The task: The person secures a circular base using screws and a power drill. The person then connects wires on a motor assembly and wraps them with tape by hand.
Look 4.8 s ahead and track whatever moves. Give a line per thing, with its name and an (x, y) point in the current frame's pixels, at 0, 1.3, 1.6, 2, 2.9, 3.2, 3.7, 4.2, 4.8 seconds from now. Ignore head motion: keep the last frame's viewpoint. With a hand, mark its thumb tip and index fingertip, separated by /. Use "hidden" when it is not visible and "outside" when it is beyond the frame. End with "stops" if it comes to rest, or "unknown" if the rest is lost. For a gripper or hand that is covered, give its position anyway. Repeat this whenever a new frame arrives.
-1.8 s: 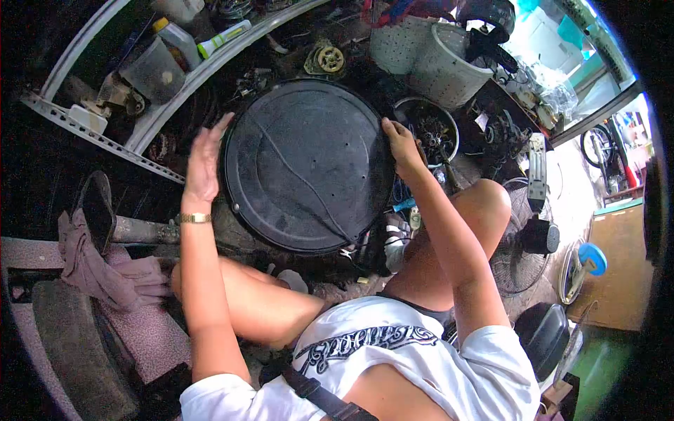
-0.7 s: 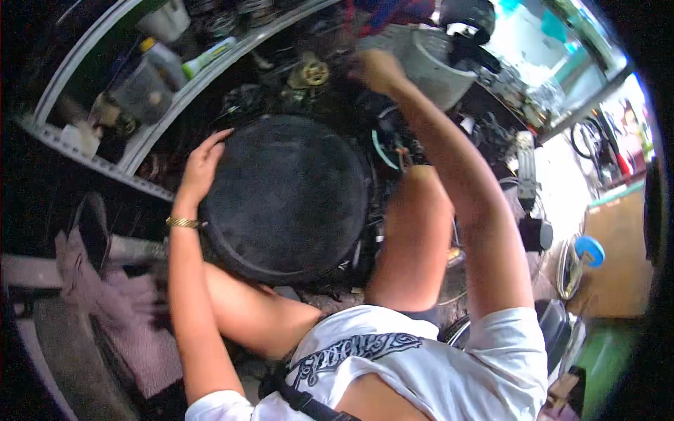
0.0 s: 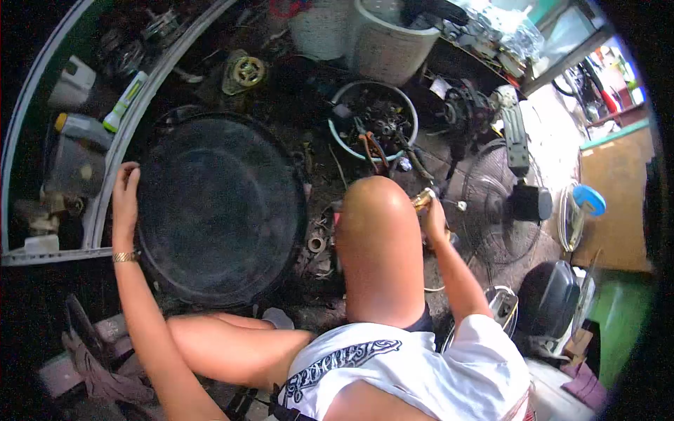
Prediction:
round black base cover plate: (219, 208) (231, 197) (217, 210) (214, 215) (221, 212) (238, 211) (245, 209) (226, 215) (214, 208)
round black fan base housing: (224, 210) (229, 204) (216, 216) (213, 220) (219, 216) (234, 214) (243, 213) (224, 220) (213, 214)
yellow and black cordless drill: (423, 199) (477, 118) (74, 346) (66, 357) (75, 325) (77, 304) (68, 310) (56, 350) hidden
left hand: (136, 169)/(139, 164) (185, 209)/(165, 203) (175, 216)/(160, 212) (172, 213)/(161, 210) (171, 214)/(166, 210) (174, 214)/(166, 209) (178, 211)/(170, 208) (177, 213)/(167, 211) (174, 215)/(168, 215)
right hand: (425, 203)/(429, 199) (500, 125)/(508, 88) (255, 172)/(248, 115) (194, 210)/(184, 169) (193, 227)/(170, 191) (182, 223)/(160, 182) (163, 230)/(168, 202) (150, 240)/(152, 210) (150, 152)/(149, 119)

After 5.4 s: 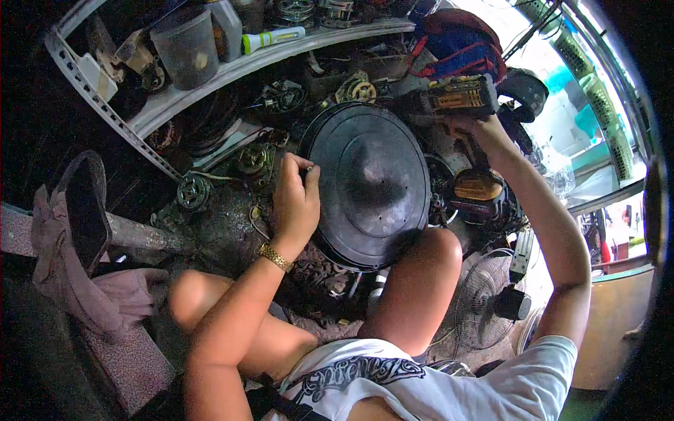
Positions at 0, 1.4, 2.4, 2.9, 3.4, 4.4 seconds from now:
yellow and black cordless drill: (460, 116) (478, 131) (446, 313) hidden hidden hidden
left hand: (317, 168)/(307, 167) (311, 161)/(302, 160) (305, 162)/(296, 158) (307, 159)/(298, 153) (314, 155)/(303, 148) (259, 161)/(254, 164)
right hand: (448, 117)/(445, 103) (464, 133)/(462, 117) (415, 278)/(422, 273) (436, 206)/(434, 210) (391, 104)/(396, 102) (316, 142)/(328, 114)

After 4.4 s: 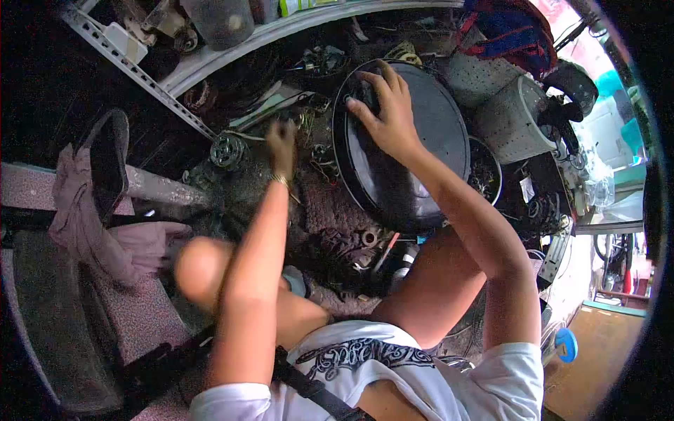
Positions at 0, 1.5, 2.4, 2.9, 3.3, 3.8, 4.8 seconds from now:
round black base cover plate: (406, 142) (391, 157) (402, 165) (545, 101) (497, 171) (502, 164) (499, 118)
round black fan base housing: (399, 148) (388, 160) (397, 168) (383, 144) (387, 146) (380, 147) (377, 149)
left hand: (292, 122)/(288, 125) (319, 138)/(316, 115) (312, 140)/(318, 119) (307, 133)/(301, 104) (309, 136)/(303, 105) (297, 137)/(292, 108) (297, 141)/(292, 112)
right hand: (350, 104)/(364, 75) (439, 99)/(436, 88) (404, 84)/(415, 65) (590, 112)/(592, 108) (533, 159)/(539, 155) (539, 159)/(546, 158) (557, 141)/(555, 134)

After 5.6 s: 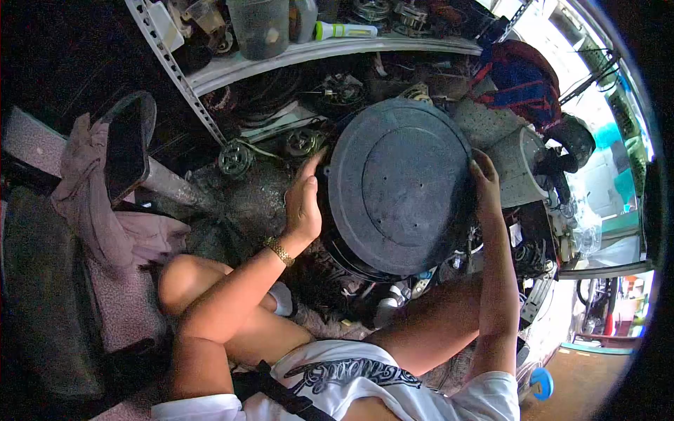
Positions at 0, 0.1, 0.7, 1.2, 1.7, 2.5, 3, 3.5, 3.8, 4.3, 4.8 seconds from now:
round black base cover plate: (401, 186) (397, 187) (390, 194) (389, 196) (391, 198) (391, 210) (383, 201) (386, 209) (387, 210) (381, 209) (369, 201)
round black fan base housing: (390, 198) (387, 197) (387, 197) (388, 197) (391, 196) (390, 208) (382, 200) (385, 206) (385, 206) (379, 206) (369, 198)
black power cord: hidden hidden hidden hidden (446, 146) (448, 115) (449, 103) (445, 125) (439, 121) (428, 131) (428, 131)
left hand: (313, 176)/(323, 152) (313, 176)/(321, 151) (321, 185)/(320, 156) (321, 196)/(317, 164) (326, 204)/(313, 170) (337, 226)/(320, 182) (326, 221)/(305, 178) (329, 229)/(309, 186) (329, 226)/(311, 185) (322, 223)/(301, 187) (307, 217)/(285, 183)
right hand: (471, 162)/(470, 151) (468, 164)/(468, 154) (460, 176)/(464, 166) (449, 182)/(459, 171) (453, 166)/(459, 156) (465, 107)/(468, 104) (476, 103)/(476, 94) (459, 122)/(458, 115) (431, 113)/(439, 106) (459, 164)/(460, 155) (437, 176)/(441, 163)

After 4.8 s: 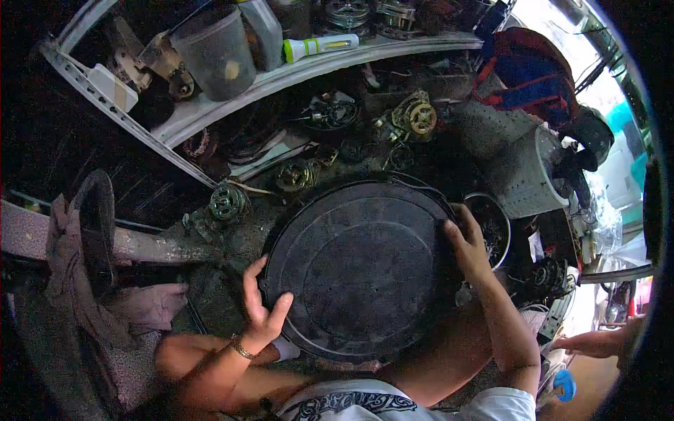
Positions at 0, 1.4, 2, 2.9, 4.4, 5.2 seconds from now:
round black base cover plate: (361, 269) (349, 259) (348, 247) (326, 227) (291, 227) (268, 237)
round black fan base housing: (360, 266) (347, 259) (346, 249) (326, 232) (293, 234) (270, 243)
left hand: (290, 295)/(263, 258) (284, 276)/(256, 240) (273, 255)/(252, 217) (239, 231)/(225, 205) (208, 237)/(197, 216) (300, 341)/(300, 299)
right hand: (443, 224)/(449, 202) (430, 188)/(430, 163) (425, 169)/(438, 150) (448, 212)/(437, 189) (395, 178)/(390, 165) (370, 179)/(367, 163)

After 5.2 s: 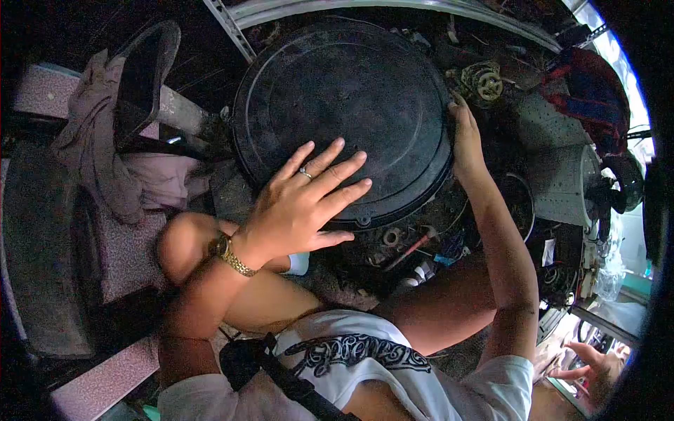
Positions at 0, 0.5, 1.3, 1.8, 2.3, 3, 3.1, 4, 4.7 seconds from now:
round black base cover plate: (342, 118) (339, 119) (354, 106) (356, 96) (364, 93) (373, 94) (375, 95) (373, 95) (378, 93)
round black fan base housing: (342, 125) (340, 125) (360, 112) (362, 102) (370, 98) (380, 102) (382, 104) (379, 104) (385, 102)
left hand: (346, 237)/(367, 185) (345, 229)/(358, 184) (350, 127)/(360, 112) (343, 117)/(352, 103) (345, 112)/(354, 97) (355, 109)/(364, 96) (357, 108)/(366, 96) (352, 105)/(362, 92) (358, 104)/(367, 92)
right hand: (453, 102)/(448, 92) (435, 96)/(440, 87) (450, 96)/(433, 96) (397, 180)/(400, 182) (410, 175)/(411, 173) (431, 183)/(434, 185) (433, 189)/(445, 193) (451, 184)/(463, 188) (428, 198)/(447, 186)

